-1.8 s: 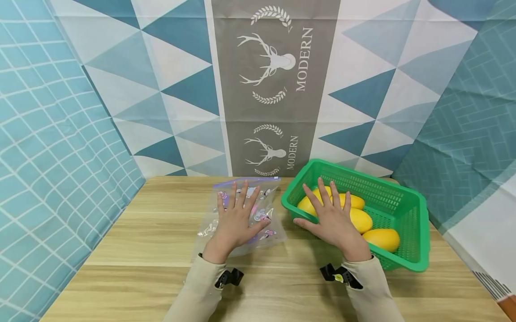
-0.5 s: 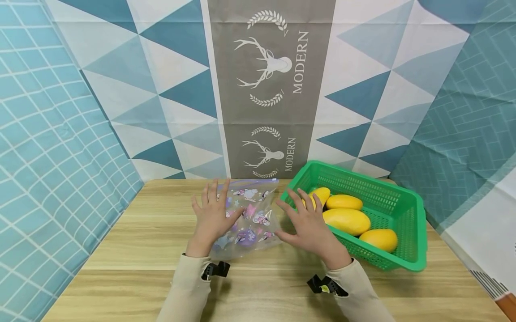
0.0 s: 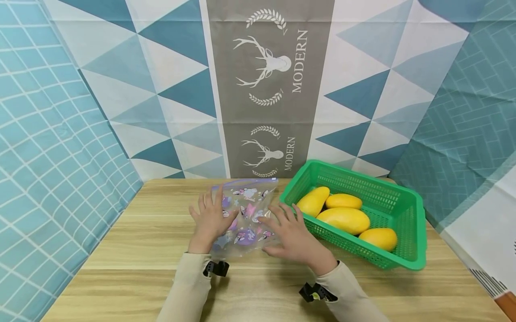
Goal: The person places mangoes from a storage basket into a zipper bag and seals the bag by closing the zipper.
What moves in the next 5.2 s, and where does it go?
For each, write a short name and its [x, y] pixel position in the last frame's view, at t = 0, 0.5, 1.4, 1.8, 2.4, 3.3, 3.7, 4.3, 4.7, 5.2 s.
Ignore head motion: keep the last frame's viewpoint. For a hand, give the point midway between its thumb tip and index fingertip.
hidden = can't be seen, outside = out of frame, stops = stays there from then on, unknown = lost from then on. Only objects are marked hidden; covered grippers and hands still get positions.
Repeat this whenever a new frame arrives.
clear zipper bag with purple cartoon prints: [243, 217] [243, 217] [241, 218] [240, 218] [234, 214] [229, 200] [242, 202] [260, 210] [270, 215] [272, 218]
left hand: [224, 199] [222, 208] [220, 215] [219, 216] [211, 199] [211, 180] [227, 184] [250, 194] [261, 199] [263, 203]
right hand: [256, 235] [251, 246] [252, 251] [251, 250] [250, 238] [265, 217] [277, 206] [297, 190] stops

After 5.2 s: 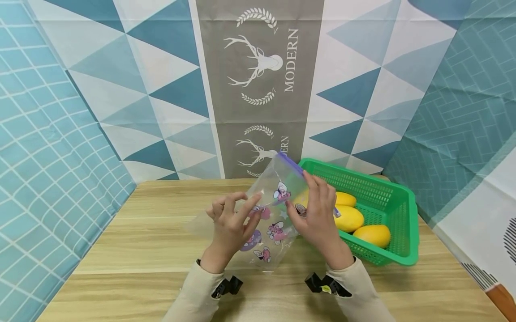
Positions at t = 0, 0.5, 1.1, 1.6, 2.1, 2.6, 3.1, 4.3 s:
left hand: [256, 203] [254, 202] [248, 199] [246, 199] [239, 194] [238, 194] [230, 194] [239, 223]
right hand: [293, 187] [294, 188] [297, 188] [307, 188] [306, 191] [299, 199] [285, 211] [269, 239]

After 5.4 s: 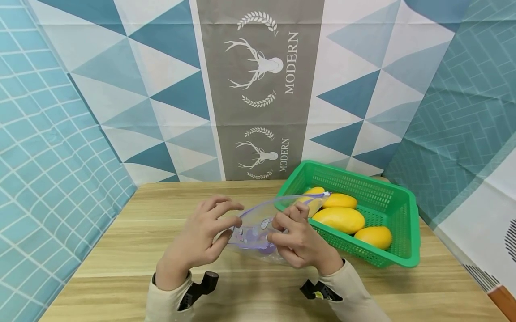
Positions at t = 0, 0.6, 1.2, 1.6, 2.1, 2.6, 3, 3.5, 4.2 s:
clear zipper bag with purple cartoon prints: [262, 225] [258, 218] [252, 212] [248, 207] [251, 206] [254, 209] [252, 215] [247, 219] [248, 217]
left hand: [229, 230] [220, 224] [215, 222] [217, 222] [228, 223] [239, 223] [239, 219] [233, 214] [229, 216]
right hand: [271, 243] [272, 243] [270, 229] [270, 222] [273, 218] [272, 219] [270, 226] [270, 231] [277, 224]

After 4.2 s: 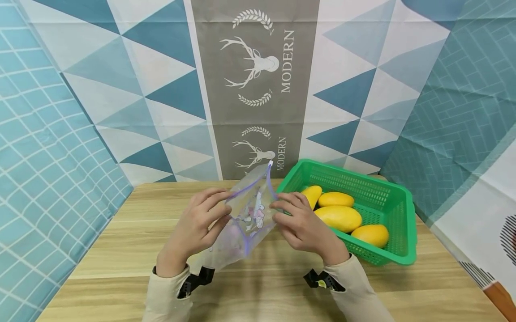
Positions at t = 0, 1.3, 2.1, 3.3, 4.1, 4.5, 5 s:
left hand: [225, 216] [206, 202] [211, 200] [228, 203] [227, 204] [226, 204] [221, 200]
right hand: [274, 224] [278, 217] [276, 214] [276, 216] [276, 216] [277, 215] [289, 206]

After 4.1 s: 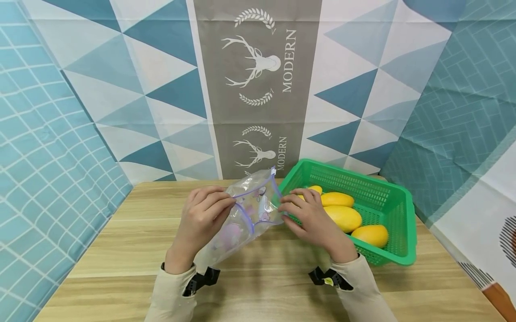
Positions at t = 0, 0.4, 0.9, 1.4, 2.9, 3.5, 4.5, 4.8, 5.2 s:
left hand: [228, 203] [227, 203] [223, 200] [218, 198] [211, 195] [213, 196] [215, 197] stops
right hand: [277, 216] [278, 215] [291, 206] [306, 202] [320, 208] [318, 197] [308, 196] stops

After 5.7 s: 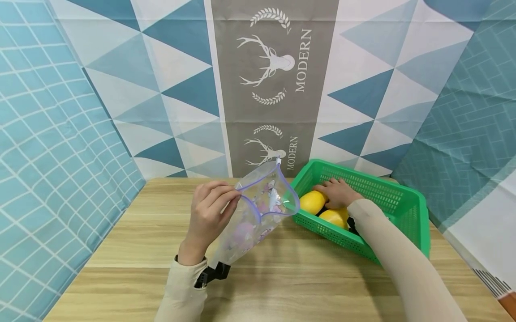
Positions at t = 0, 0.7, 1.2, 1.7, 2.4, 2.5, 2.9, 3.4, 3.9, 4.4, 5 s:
yellow mango: [314, 200] [315, 201] [317, 199] [321, 196] [324, 193] [324, 192] [327, 190] [331, 184] [332, 180] [334, 177] [336, 178]
right hand: [315, 197] [316, 197] [321, 198] [328, 197] [331, 196] [332, 197] [336, 195] [341, 189] [342, 185] [344, 182] [344, 181]

